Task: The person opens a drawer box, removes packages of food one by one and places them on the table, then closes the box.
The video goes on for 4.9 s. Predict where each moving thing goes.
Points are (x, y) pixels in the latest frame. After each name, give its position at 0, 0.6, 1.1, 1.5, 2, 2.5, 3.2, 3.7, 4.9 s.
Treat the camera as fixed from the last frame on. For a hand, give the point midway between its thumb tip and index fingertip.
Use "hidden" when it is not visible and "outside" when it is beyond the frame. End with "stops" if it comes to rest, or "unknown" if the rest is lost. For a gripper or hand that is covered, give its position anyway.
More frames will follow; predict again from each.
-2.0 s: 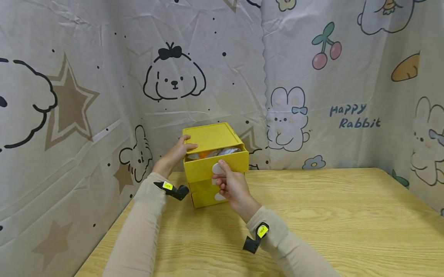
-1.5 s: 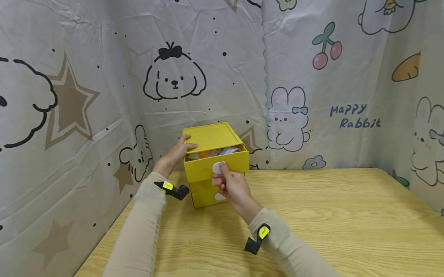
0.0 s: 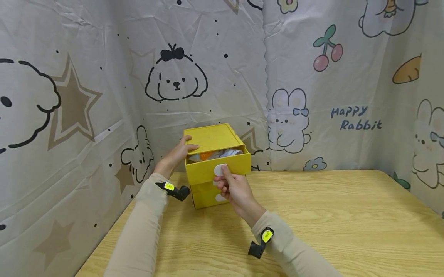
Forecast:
right hand: (219, 171) (219, 172) (220, 174) (220, 174) (221, 175) (221, 176) (221, 177) stops

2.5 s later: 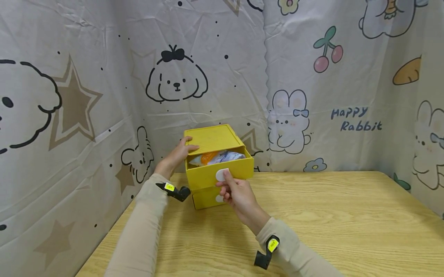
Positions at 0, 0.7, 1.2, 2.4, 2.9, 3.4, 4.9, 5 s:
right hand: (221, 176) (222, 178) (222, 178) (222, 181) (223, 182) (223, 182) (224, 186) (224, 186)

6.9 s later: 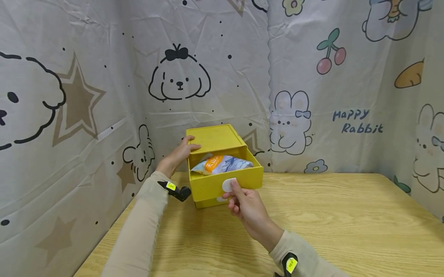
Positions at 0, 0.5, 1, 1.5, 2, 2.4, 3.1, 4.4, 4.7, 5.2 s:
yellow top drawer with white tab: (225, 176) (226, 177) (226, 177) (227, 178) (227, 180) (228, 182) (228, 184) stops
right hand: (228, 187) (229, 187) (229, 189) (230, 191) (231, 194) (232, 195) (232, 199) (232, 204) (234, 208) (241, 182)

